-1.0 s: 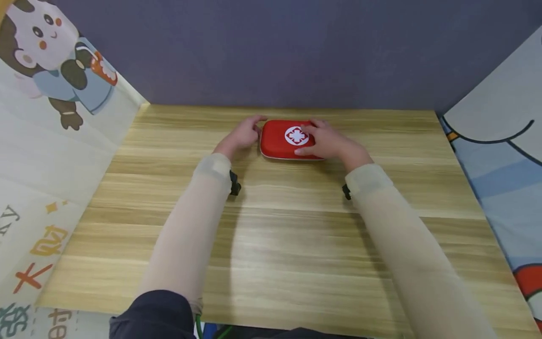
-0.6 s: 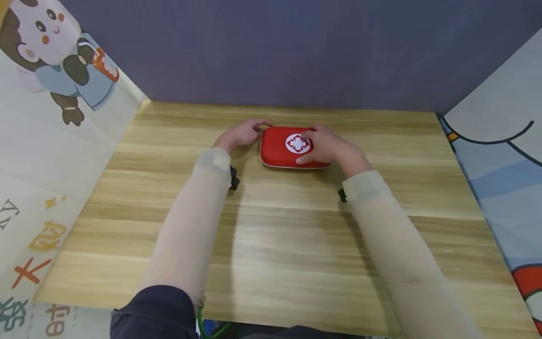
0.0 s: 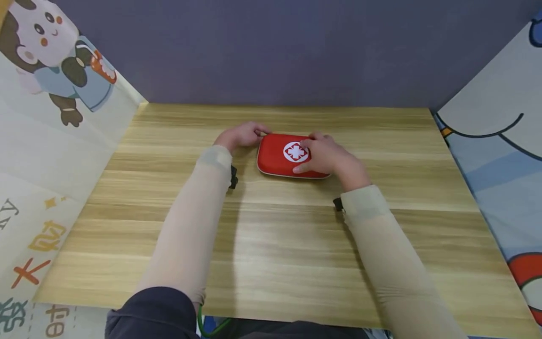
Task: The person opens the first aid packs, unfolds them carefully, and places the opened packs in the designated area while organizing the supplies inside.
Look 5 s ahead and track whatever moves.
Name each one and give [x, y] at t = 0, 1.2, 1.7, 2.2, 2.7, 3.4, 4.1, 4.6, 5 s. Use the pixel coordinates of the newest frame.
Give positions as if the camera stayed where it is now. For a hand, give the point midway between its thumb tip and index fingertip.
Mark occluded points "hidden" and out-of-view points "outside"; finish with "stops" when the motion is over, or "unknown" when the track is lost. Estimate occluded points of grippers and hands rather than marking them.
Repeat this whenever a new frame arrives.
left hand: [269, 136] [256, 150] [254, 163] [254, 175] [258, 185] [268, 189] [274, 189] [278, 153] [281, 152]
right hand: [300, 157] [301, 158] [301, 157] [302, 154] [302, 154] [302, 153] [301, 153] [275, 191] [276, 197]

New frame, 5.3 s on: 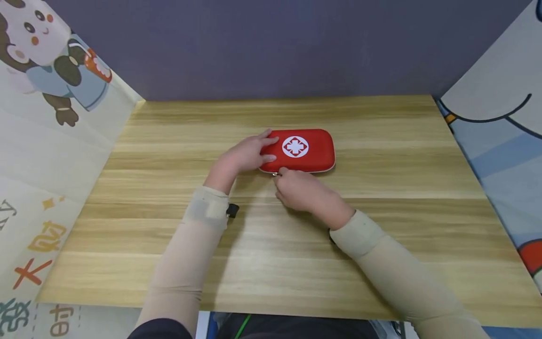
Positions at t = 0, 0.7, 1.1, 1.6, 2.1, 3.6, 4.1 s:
right hand: [280, 191] [298, 184] [317, 182] [331, 180] [340, 178] [353, 154] [349, 144]

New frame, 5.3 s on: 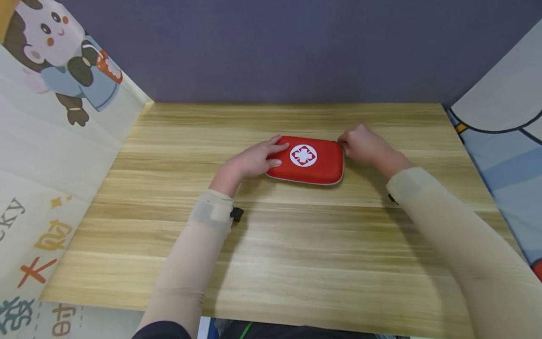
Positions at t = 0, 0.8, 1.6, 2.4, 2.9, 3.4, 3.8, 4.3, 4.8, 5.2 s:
red zippered first aid case: [305, 159] [304, 169] [306, 169] [308, 158] [308, 158] [308, 158] [310, 157] [320, 157] [319, 158] [308, 162]
left hand: [287, 153] [286, 161] [288, 162] [290, 151] [291, 152] [287, 150] [287, 153] [286, 159] [278, 160] [268, 166]
right hand: [345, 143] [322, 177] [317, 175] [302, 181] [302, 174] [302, 173] [304, 169] [351, 140] [365, 150] [357, 169]

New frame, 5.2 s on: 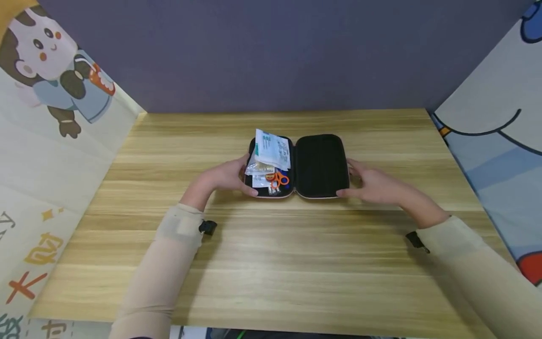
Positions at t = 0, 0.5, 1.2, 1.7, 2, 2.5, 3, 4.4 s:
white packets with green print: [272, 149] [272, 149] [270, 147] [268, 145] [282, 130] [332, 135] [350, 151] [315, 159]
right hand: [344, 173] [336, 170] [262, 149] [269, 150] [291, 122] [350, 120] [368, 138] [330, 158]

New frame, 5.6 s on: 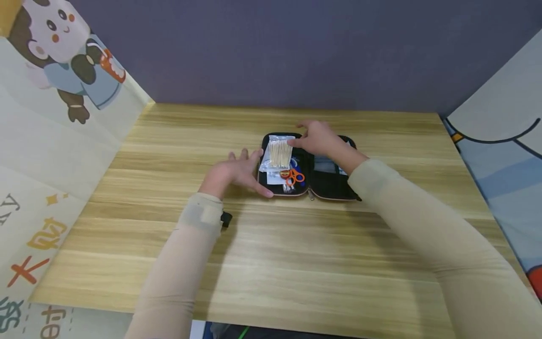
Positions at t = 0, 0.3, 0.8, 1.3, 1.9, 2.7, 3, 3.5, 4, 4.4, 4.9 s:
clear pack of cotton swabs: [279, 153] [277, 153] [279, 153] [290, 141] [336, 136] [354, 162] [346, 162] [335, 159] [330, 159] stops
right hand: [295, 133] [288, 139] [290, 142] [301, 129] [349, 123] [364, 150] [356, 151] [345, 149] [342, 147] [343, 147] [316, 137]

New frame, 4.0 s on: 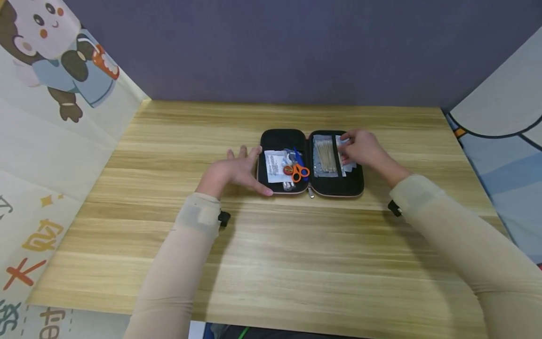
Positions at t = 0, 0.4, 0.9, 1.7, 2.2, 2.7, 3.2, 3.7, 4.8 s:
teal and white sachets: [276, 166] [276, 166] [276, 166] [274, 167] [274, 166] [278, 147] [327, 133] [373, 162] [338, 181]
right hand: [342, 144] [343, 144] [316, 134] [272, 176] [274, 176] [284, 136] [346, 121] [393, 149] [348, 175]

